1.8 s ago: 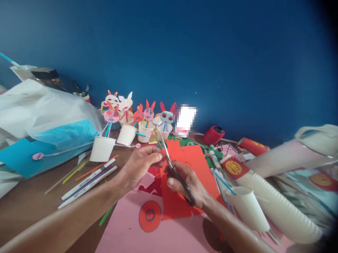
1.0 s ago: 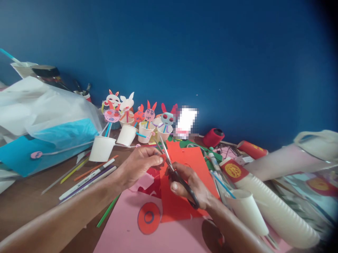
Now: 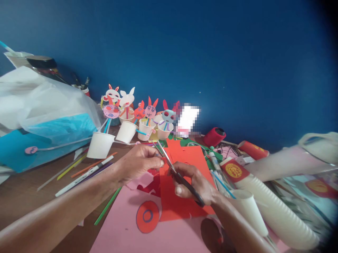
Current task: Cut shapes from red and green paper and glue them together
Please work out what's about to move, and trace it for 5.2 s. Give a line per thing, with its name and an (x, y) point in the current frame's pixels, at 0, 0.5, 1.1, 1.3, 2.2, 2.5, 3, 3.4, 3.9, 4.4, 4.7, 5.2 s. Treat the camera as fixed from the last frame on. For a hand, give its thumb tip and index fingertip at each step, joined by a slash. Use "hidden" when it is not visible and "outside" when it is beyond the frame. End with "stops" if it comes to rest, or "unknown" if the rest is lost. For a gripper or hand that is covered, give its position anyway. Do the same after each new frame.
black-handled scissors: (175, 174) (176, 174) (176, 176) (176, 176) (182, 159) (190, 159) (199, 168) (200, 171) (195, 164) (195, 166) (191, 167) (187, 182)
left hand: (163, 161)/(160, 170) (164, 164)/(164, 169) (163, 166)/(160, 170) (163, 167)/(162, 169) (164, 152)/(162, 158) (160, 144)/(159, 151) (163, 148)/(161, 153) (166, 152)/(162, 158) (173, 176)/(172, 176) (180, 170)/(182, 174) (181, 170)/(181, 176) (182, 176)/(185, 182)
right hand: (174, 191)/(170, 178) (175, 191)/(172, 178) (175, 191)/(173, 178) (176, 192)/(174, 179) (177, 168)/(180, 158) (192, 169)/(193, 158) (206, 180)/(201, 166) (205, 181)/(201, 168) (198, 173)/(195, 164) (196, 180)/(193, 169) (195, 184)/(189, 175) (187, 188)/(189, 193)

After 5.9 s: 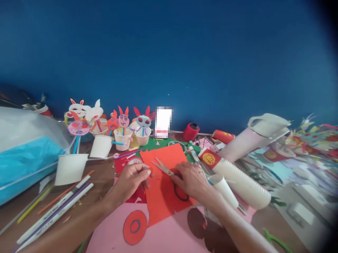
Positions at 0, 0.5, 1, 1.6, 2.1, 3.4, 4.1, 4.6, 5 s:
large red paper circle with blue ring on one side: (135, 227) (135, 227) (138, 225) (133, 231) (142, 168) (153, 181) (149, 175) stops
left hand: (151, 170)/(153, 175) (157, 186)/(154, 190) (139, 237)/(145, 210) (128, 224)/(145, 207) (135, 169)/(137, 170) (152, 182)/(149, 185) (145, 176)/(145, 179) (144, 176)/(144, 178) (146, 178)/(142, 181)
right hand: (174, 174)/(178, 175) (165, 185)/(157, 185) (160, 186)/(156, 187) (158, 186)/(155, 188) (161, 179)/(160, 183) (155, 183)/(158, 187) (160, 176)/(159, 180) (163, 173)/(162, 177) (159, 177)/(159, 181)

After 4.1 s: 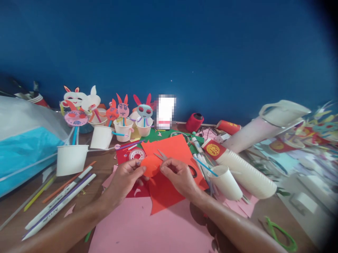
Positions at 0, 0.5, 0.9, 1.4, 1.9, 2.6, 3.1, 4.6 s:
large red paper circle with blue ring on one side: (151, 166) (150, 166) (150, 167) (148, 164) (147, 162) (140, 156) (141, 155) (140, 160)
left hand: (147, 167)/(147, 170) (146, 167)/(146, 169) (148, 169)/(144, 172) (143, 166)/(142, 171) (144, 168)/(142, 171) (135, 161)/(134, 165) (137, 160)/(138, 164) (138, 163)/(136, 168)
right hand: (162, 167)/(162, 171) (165, 164)/(165, 168) (161, 168)/(161, 172) (163, 177)/(159, 179) (167, 165)/(162, 165) (180, 152)/(178, 156) (163, 178)/(162, 177) (150, 201)/(148, 206)

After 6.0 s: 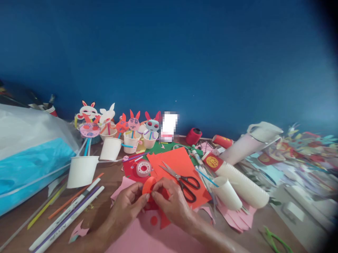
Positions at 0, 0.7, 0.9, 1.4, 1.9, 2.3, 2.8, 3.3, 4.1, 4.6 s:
large red paper circle with blue ring on one side: (149, 187) (150, 186) (151, 190) (152, 190) (149, 197) (150, 200) (148, 198) stops
left hand: (150, 193)/(151, 195) (149, 188)/(149, 185) (150, 193)/(151, 190) (149, 187)/(149, 190) (148, 189)/(155, 185) (150, 193)/(155, 186) (146, 185)/(148, 187) (134, 170)/(134, 169) (136, 175)/(138, 174) (132, 168)/(131, 172)
right hand: (156, 192)/(154, 195) (163, 183)/(162, 185) (160, 187)/(158, 189) (162, 185)/(161, 187) (166, 178)/(164, 180) (159, 190)/(157, 190) (158, 187)/(153, 189) (170, 172)/(166, 173) (167, 176)/(163, 177) (150, 200)/(150, 187)

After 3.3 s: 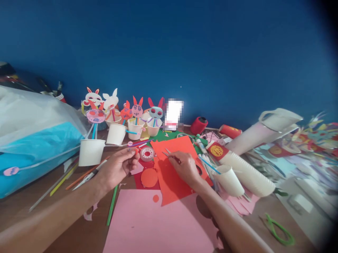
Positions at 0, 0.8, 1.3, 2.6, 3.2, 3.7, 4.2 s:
large red paper circle with blue ring on one side: (149, 178) (149, 178) (149, 179) (146, 180) (134, 208) stops
left hand: (136, 154)/(137, 152) (138, 157)/(140, 157) (134, 152)/(133, 154) (139, 158)/(137, 160) (136, 155)/(135, 156) (142, 158)/(142, 163) (142, 159)/(142, 164)
right hand: (172, 158)/(168, 158) (169, 161)/(165, 163) (151, 182)/(152, 170) (154, 178)/(148, 165) (162, 169)/(160, 171) (204, 144)/(206, 145) (207, 145)/(204, 142)

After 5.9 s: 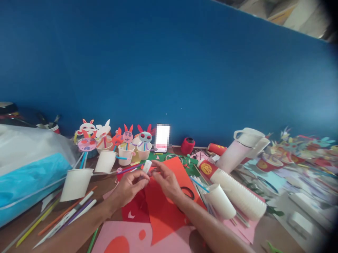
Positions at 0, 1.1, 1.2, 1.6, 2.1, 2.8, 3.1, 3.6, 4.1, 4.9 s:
white glue stick: (147, 167) (153, 172) (152, 171) (150, 172) (166, 153) (142, 170) stops
clear glue stick cap: (146, 169) (146, 174) (146, 174) (143, 174) (146, 181) (136, 245) stops
left hand: (148, 180)/(149, 182) (149, 185)/(153, 189) (144, 174)/(148, 175) (142, 168)/(143, 169) (144, 170)/(146, 174) (148, 177)/(152, 175) (148, 176)/(150, 174) (147, 177)/(151, 174) (148, 178)/(152, 175) (150, 179)/(152, 180)
right hand: (153, 172)/(152, 163) (162, 168)/(162, 171) (162, 166)/(162, 170) (157, 171)/(158, 170) (171, 155)/(172, 154) (154, 172)/(149, 186) (149, 179)/(151, 181) (150, 180)/(150, 186) (153, 175)/(152, 187) (153, 174)/(150, 184)

